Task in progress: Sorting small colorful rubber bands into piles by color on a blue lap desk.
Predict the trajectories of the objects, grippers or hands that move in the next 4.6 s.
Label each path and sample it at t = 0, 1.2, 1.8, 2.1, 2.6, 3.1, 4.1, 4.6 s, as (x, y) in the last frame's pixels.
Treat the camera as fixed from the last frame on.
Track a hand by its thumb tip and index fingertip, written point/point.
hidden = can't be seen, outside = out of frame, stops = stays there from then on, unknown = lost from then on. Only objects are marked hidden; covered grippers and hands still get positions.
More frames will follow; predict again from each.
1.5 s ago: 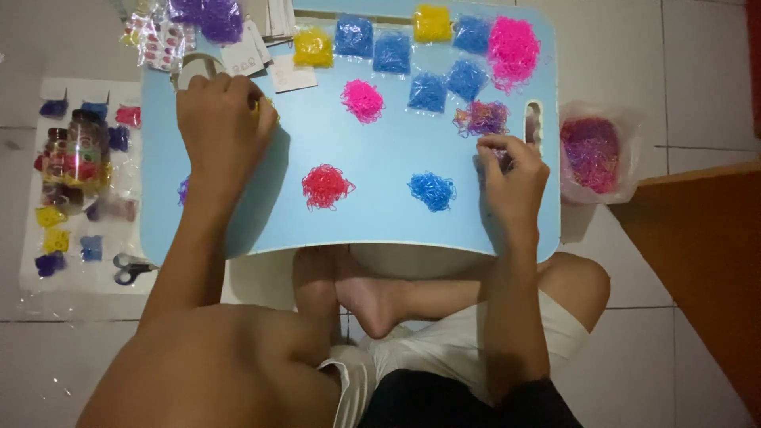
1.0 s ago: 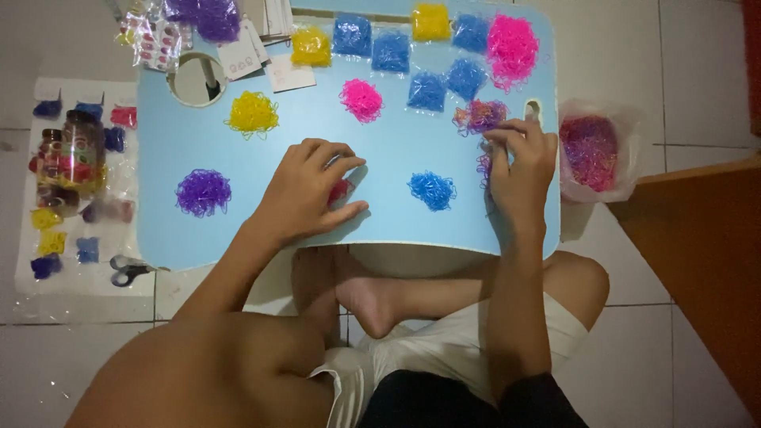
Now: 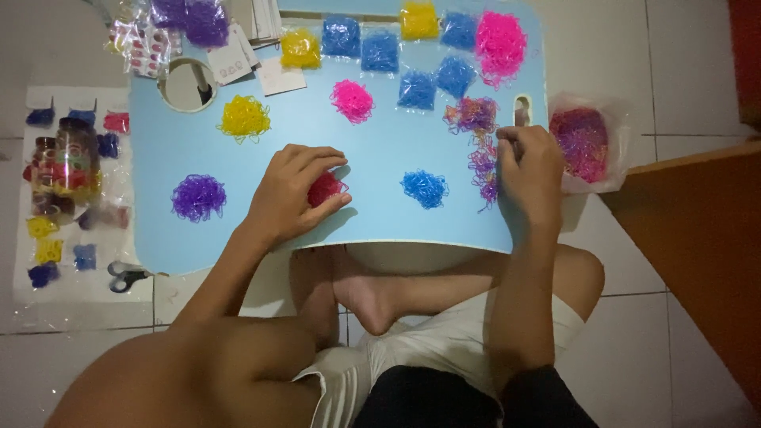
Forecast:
right hand: (505, 144)/(498, 137) (472, 136)/(469, 139) (473, 137)/(468, 138) (460, 138)/(458, 140) (458, 135)/(456, 136) (399, 126)/(403, 122) (492, 185)/(492, 176) (467, 146)/(467, 144)

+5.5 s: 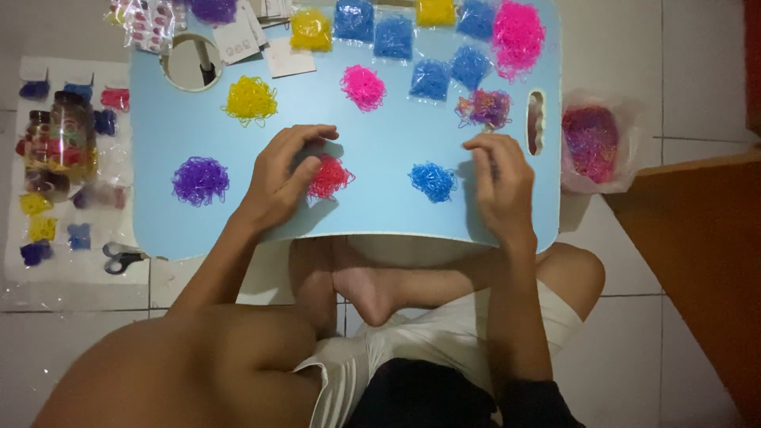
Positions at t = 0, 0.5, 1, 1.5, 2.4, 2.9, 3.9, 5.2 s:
left hand: (317, 161)/(333, 131) (322, 162)/(337, 137) (322, 162)/(336, 139) (327, 165)/(338, 140) (352, 187)/(349, 163) (353, 191)/(350, 167) (353, 190)/(354, 156) (189, 173)/(197, 168)
right hand: (478, 149)/(461, 150) (480, 153)/(484, 146) (492, 146)/(488, 141) (428, 155)/(428, 156) (504, 160)/(499, 155) (484, 164)/(488, 157) (432, 164)/(431, 168) (358, 180)/(359, 178)

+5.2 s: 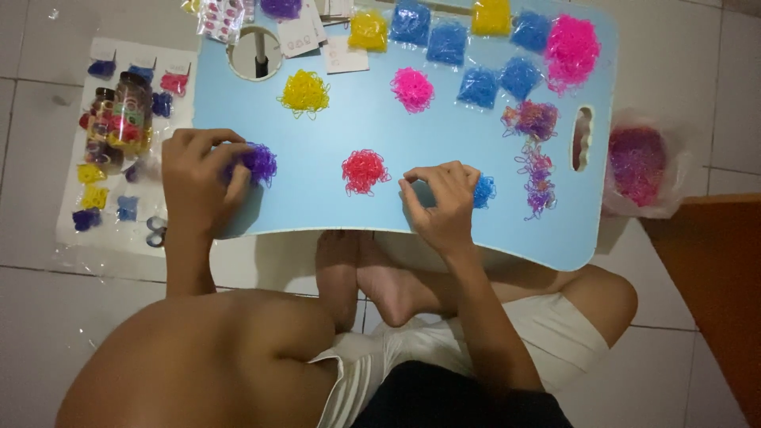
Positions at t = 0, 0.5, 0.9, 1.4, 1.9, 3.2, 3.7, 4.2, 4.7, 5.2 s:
small yellow rubber band: hidden hidden hidden hidden (553, 200) (438, 192) (349, 109) hidden hidden hidden
left hand: (243, 157)/(250, 153) (290, 157)/(279, 140) (372, 123)/(371, 110) (372, 128)/(368, 123) (376, 136)/(372, 128) (432, 195)/(438, 193) (339, 112)/(344, 106) (337, 119)/(337, 106) (398, 195)/(400, 158) (389, 190)/(390, 158)
right hand: (401, 178)/(403, 176) (402, 179)/(403, 180) (402, 180)/(402, 183) (487, 176)/(483, 178) (558, 208)/(562, 196) (435, 192)/(435, 193) (453, 183)/(450, 181) (504, 179)/(505, 177) (573, 180)/(568, 172) (573, 180)/(562, 178)

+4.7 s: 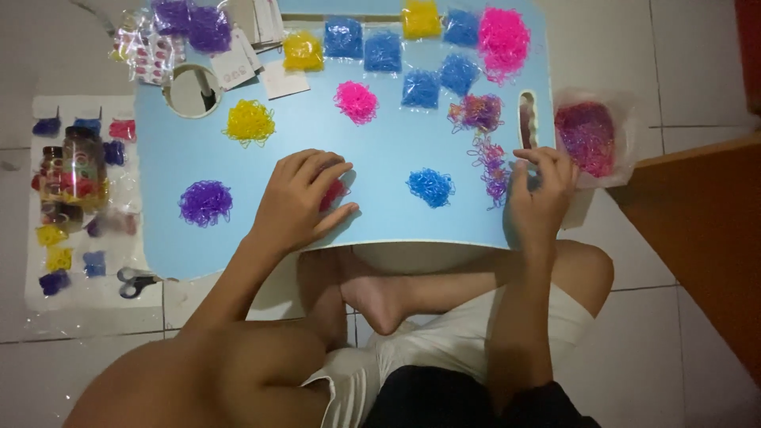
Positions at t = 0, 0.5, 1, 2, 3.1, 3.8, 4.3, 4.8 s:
left hand: (355, 203)/(350, 166) (346, 200)/(341, 168) (343, 198)/(340, 169) stops
right hand: (521, 160)/(515, 153) (521, 160)/(511, 160) (499, 192)/(498, 185) (505, 188)/(503, 179) (511, 177)/(511, 175) (502, 171)/(506, 166) (508, 155)/(513, 148) (516, 152)/(516, 145)

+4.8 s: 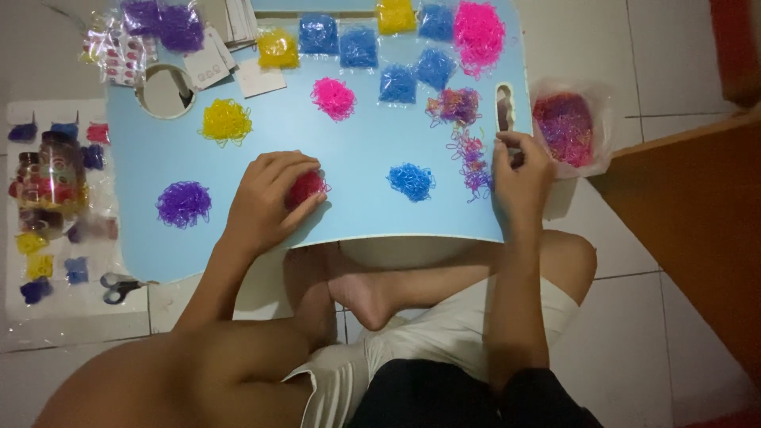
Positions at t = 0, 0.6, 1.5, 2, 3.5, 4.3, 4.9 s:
loose bunch of mixed-color rubber bands: (473, 163) (475, 162) (472, 161) (456, 157) stops
right hand: (499, 144)/(499, 137) (469, 183)/(483, 158) (496, 167)/(489, 166) (483, 155)/(479, 147) (466, 110)/(465, 109) (461, 105)/(461, 112) (446, 118)/(445, 123)

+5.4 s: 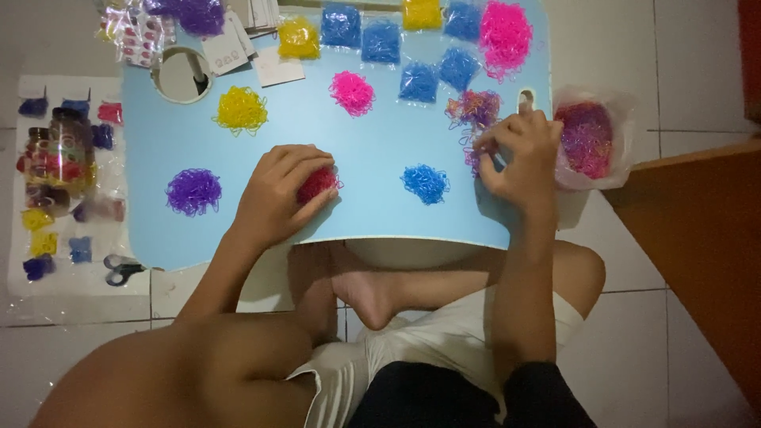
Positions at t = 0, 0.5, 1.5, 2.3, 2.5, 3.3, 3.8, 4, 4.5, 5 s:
small pink rubber band: hidden (467, 154) (427, 110) (359, 120) (359, 120) (359, 117) hidden hidden hidden hidden
left hand: (334, 191)/(332, 163) (334, 192)/(332, 164) (336, 192)/(334, 164) (337, 198)/(335, 168) (337, 197)/(335, 168) (337, 202)/(337, 168) (339, 200)/(335, 187) (340, 205)/(341, 183) (340, 204)/(340, 176) (340, 204)/(340, 176)
right hand: (474, 151)/(476, 147) (466, 150)/(471, 147) (436, 111)/(422, 109) (484, 191)/(487, 189) (422, 197)/(430, 186) (351, 163)/(352, 127) (514, 162)/(503, 149) (521, 169)/(512, 161) (489, 142)/(484, 138) (481, 141)/(482, 135)

